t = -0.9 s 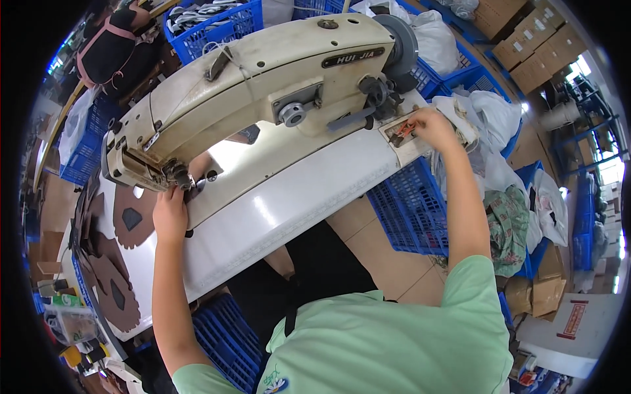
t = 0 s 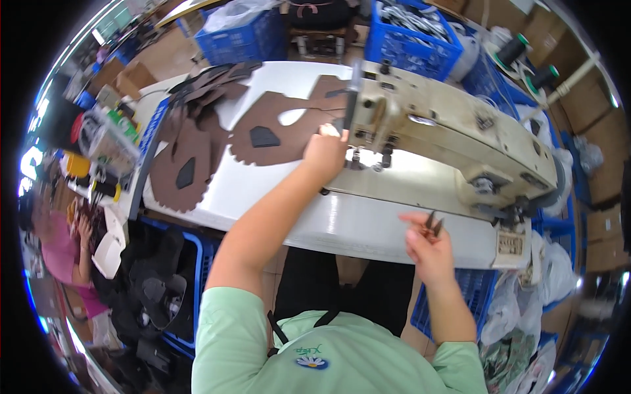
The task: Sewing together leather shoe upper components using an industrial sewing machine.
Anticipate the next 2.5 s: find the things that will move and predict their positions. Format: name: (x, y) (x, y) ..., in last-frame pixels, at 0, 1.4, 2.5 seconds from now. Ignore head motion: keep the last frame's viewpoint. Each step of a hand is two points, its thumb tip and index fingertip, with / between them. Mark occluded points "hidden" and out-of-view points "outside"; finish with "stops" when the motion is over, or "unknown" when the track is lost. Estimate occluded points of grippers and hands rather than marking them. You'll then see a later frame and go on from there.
small thread snips: (432, 228) (556, 214) hidden
left hand: (337, 154)/(341, 138) (348, 139)/(348, 121) (347, 138)/(348, 123)
right hand: (412, 228)/(408, 206) (554, 201)/(549, 204) (348, 161)/(388, 133)

